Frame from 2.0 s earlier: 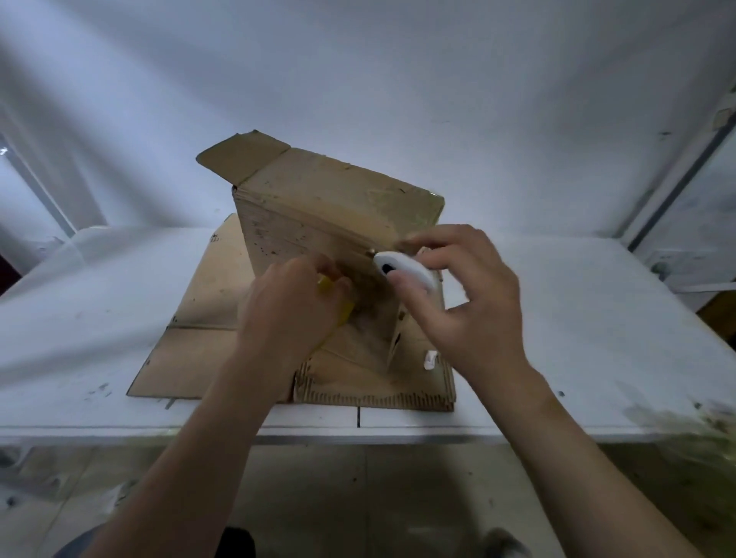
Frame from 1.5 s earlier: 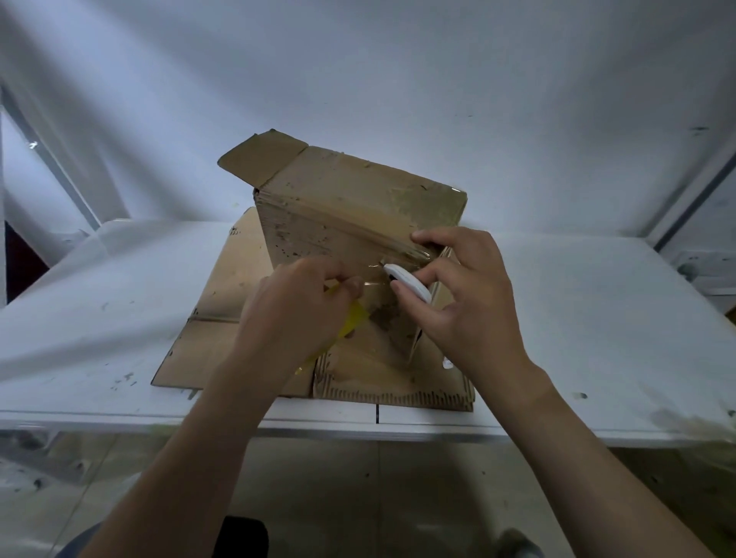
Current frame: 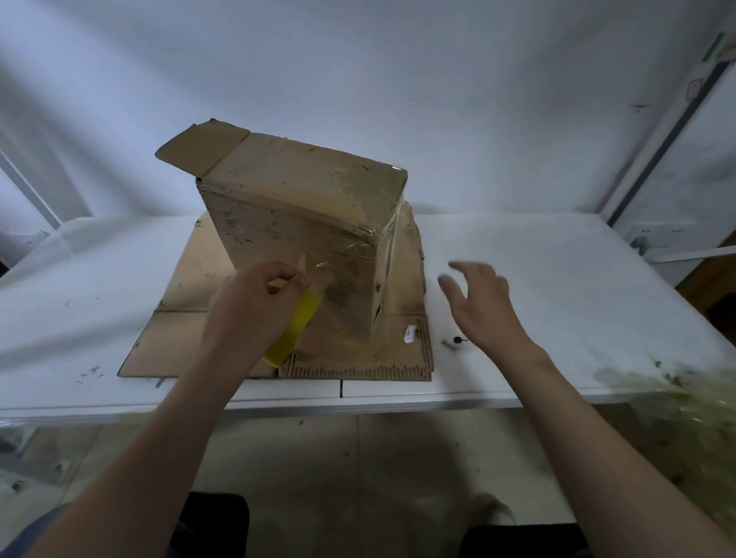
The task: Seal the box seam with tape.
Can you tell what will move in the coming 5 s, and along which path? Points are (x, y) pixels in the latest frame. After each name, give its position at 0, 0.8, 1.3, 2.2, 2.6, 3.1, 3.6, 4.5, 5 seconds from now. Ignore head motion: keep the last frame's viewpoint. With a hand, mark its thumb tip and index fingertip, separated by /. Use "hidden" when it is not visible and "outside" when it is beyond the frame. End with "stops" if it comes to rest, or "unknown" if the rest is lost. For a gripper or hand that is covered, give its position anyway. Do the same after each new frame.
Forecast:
yellow tape roll: (290, 327) (298, 339) (307, 376) (315, 383) (317, 381) (320, 376) (330, 364) (134, 327) (110, 339)
left hand: (299, 268)/(305, 282) (290, 280)/(297, 287) (292, 335)/(301, 329) (300, 341)/(290, 330) (297, 338)/(298, 329) (295, 336)/(295, 335) (310, 344)/(284, 321) (111, 355)/(98, 319) (150, 298)/(128, 275)
right hand: (442, 277)/(447, 265) (333, 254)/(360, 191) (313, 315)/(314, 315) (307, 331)/(310, 341) (307, 331)/(312, 339) (311, 339)/(308, 320) (306, 330)/(308, 333) (233, 341)/(233, 311) (174, 300)/(159, 281)

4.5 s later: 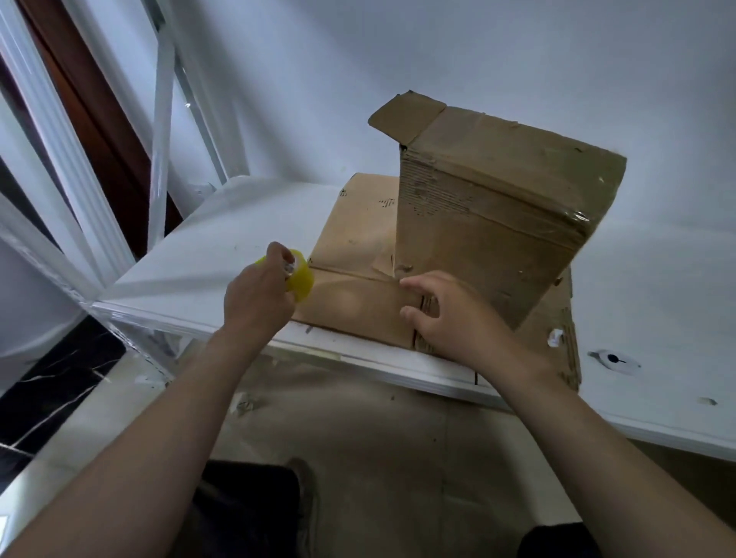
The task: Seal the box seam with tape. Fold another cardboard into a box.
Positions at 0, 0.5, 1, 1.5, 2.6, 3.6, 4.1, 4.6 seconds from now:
small taped cardboard box: (500, 213) (500, 213) (497, 215) (643, 188) outside outside stops
small white box cutter: (618, 361) (618, 361) (618, 361) (618, 361) (618, 361) (613, 356) (658, 337) hidden
larger cardboard box with white label: (397, 288) (397, 288) (397, 288) (397, 288) (397, 288) (397, 288) (477, 270) (490, 261)
left hand: (286, 296)/(282, 263) (326, 252)/(312, 228) (468, 208)/(447, 205) (600, 235)/(561, 178) outside (498, 367)/(505, 313) (502, 371)/(512, 329) (488, 270)/(497, 266)
right hand: (400, 306)/(399, 277) (377, 256)/(365, 237) (541, 186)/(585, 144) (655, 240)/outside outside (613, 358)/(596, 339) (637, 341)/(653, 313) (593, 331)/(622, 328)

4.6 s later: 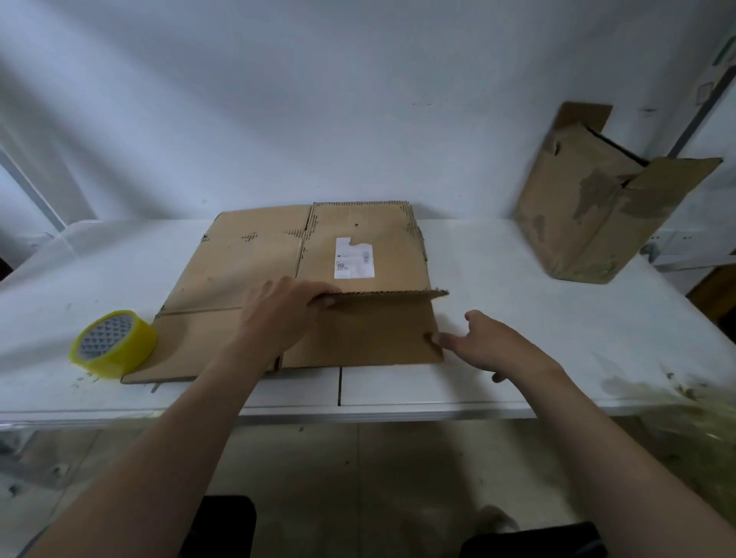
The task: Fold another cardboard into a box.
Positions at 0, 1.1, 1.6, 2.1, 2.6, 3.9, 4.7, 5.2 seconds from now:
larger cardboard box with white label: (299, 288) (354, 214) (333, 241) (319, 242) (313, 213) (329, 211) (305, 201) (291, 197)
left hand: (328, 291)/(339, 285) (214, 167)/(234, 152) (223, 161)/(227, 158) (189, 154)/(200, 147) (112, 126)/(111, 109) (105, 210)/(120, 197) (149, 264)/(132, 265) (177, 263)/(150, 264)
right hand: (432, 331)/(464, 321) (506, 181)/(502, 159) (447, 205)/(436, 176) (388, 315)/(367, 267) (377, 296)/(375, 236) (266, 298)/(270, 240) (264, 258)/(257, 252) (237, 279)/(234, 255)

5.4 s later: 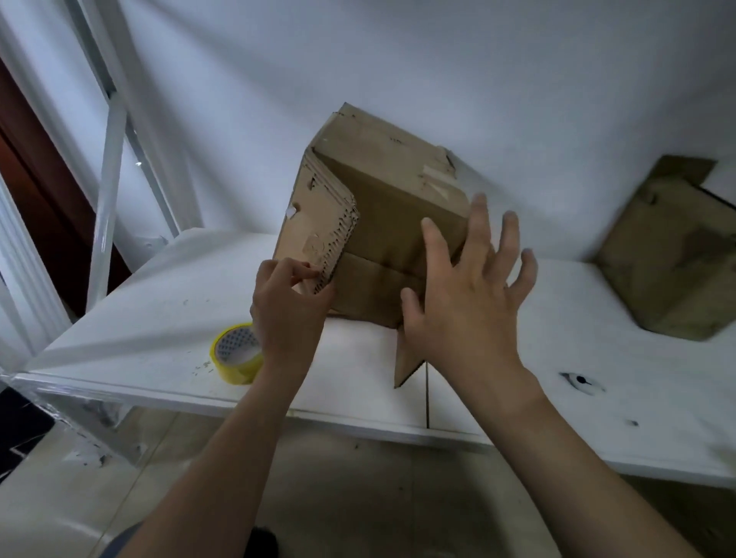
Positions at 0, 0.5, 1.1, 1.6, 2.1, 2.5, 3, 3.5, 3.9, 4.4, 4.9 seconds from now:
larger cardboard box with white label: (374, 224) (371, 222) (320, 229) (325, 224) (403, 170) (525, 223) (466, 224) (454, 211) (397, 229) (425, 212) (434, 220)
left hand: (331, 284)/(314, 278) (339, 294)/(322, 284) (286, 269)/(247, 264) (289, 273)/(258, 272) (324, 234)/(283, 181) (436, 147)/(393, 93) (371, 198)/(342, 148) (395, 142)/(367, 105) (310, 163)/(283, 142) (332, 186)/(316, 163) (328, 188)/(344, 181)
right hand: (409, 290)/(434, 224) (432, 282)/(424, 255) (354, 269)/(389, 240) (364, 279)/(381, 290) (496, 235)/(523, 197) (706, 207)/(697, 171) (588, 238)/(583, 207) (578, 199)/(567, 179) (496, 174)/(484, 158) (527, 189)/(522, 161) (552, 177)/(549, 154)

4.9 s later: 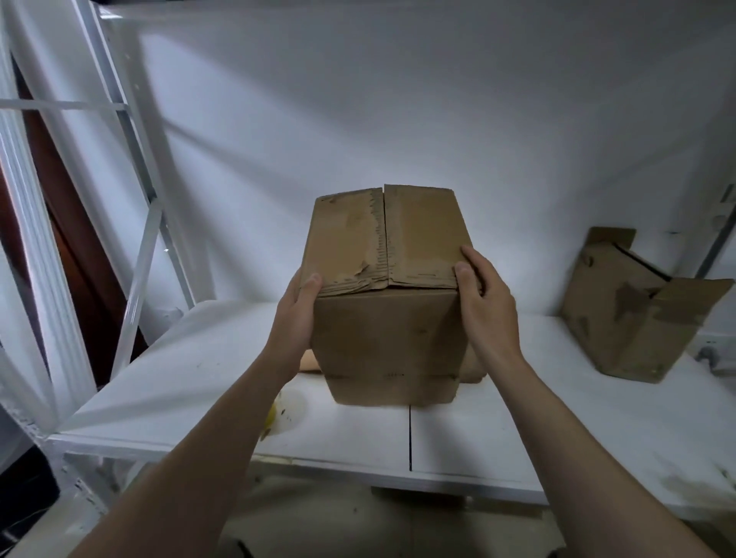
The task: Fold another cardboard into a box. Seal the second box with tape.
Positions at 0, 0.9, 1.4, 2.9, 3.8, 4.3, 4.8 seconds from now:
yellow tape roll: (269, 416) (269, 416) (269, 416) (243, 411) (367, 240) (374, 219) (341, 231)
larger cardboard box with white label: (386, 293) (414, 337) (407, 341) (399, 382) (392, 378) stops
left hand: (314, 274)/(325, 268) (359, 268)/(329, 245) (345, 329)/(323, 318) (251, 424)/(257, 411) (349, 229)/(349, 223) (354, 215)/(354, 217) (304, 221)/(307, 227)
right hand: (465, 261)/(466, 244) (392, 340)/(430, 282) (432, 336)/(435, 298) (360, 352)/(365, 326) (372, 256)/(375, 254) (378, 219)/(378, 231) (350, 248)/(343, 181)

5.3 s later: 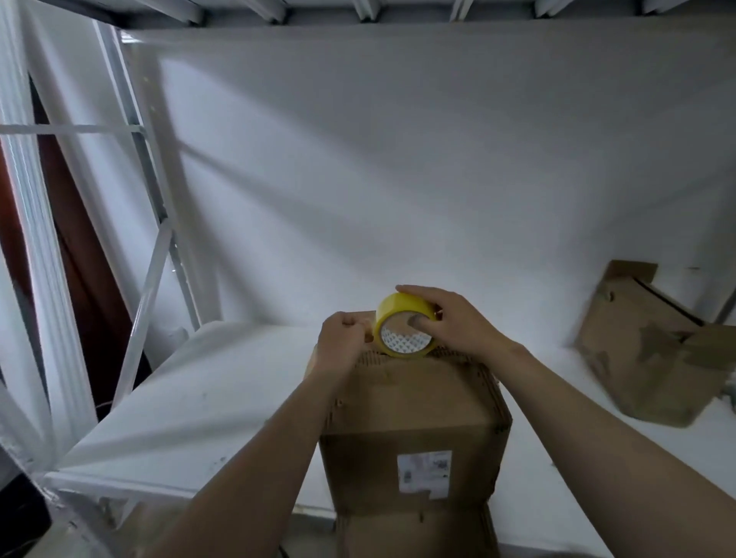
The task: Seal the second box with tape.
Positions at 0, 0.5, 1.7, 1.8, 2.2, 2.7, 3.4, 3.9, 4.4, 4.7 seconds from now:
yellow tape roll: (405, 324) (399, 327) (364, 340) (363, 340) (355, 340) (349, 341) (347, 342) (357, 342) (372, 337) (401, 336)
left hand: (364, 324)/(366, 324) (358, 332)/(350, 319) (285, 371)/(274, 377) (293, 373)/(281, 379) (311, 380)/(299, 390) (279, 368)/(265, 378) (329, 392)/(323, 402) (350, 382)/(344, 350) (376, 387)/(348, 344) (383, 390)/(348, 349)
right hand: (411, 318)/(397, 284) (416, 322)/(397, 283) (406, 331)/(366, 302) (410, 333)/(371, 303) (413, 336)/(371, 308) (412, 333)/(373, 310) (400, 337)/(369, 311) (410, 341)/(374, 310) (409, 335)/(388, 304) (428, 332)/(392, 310)

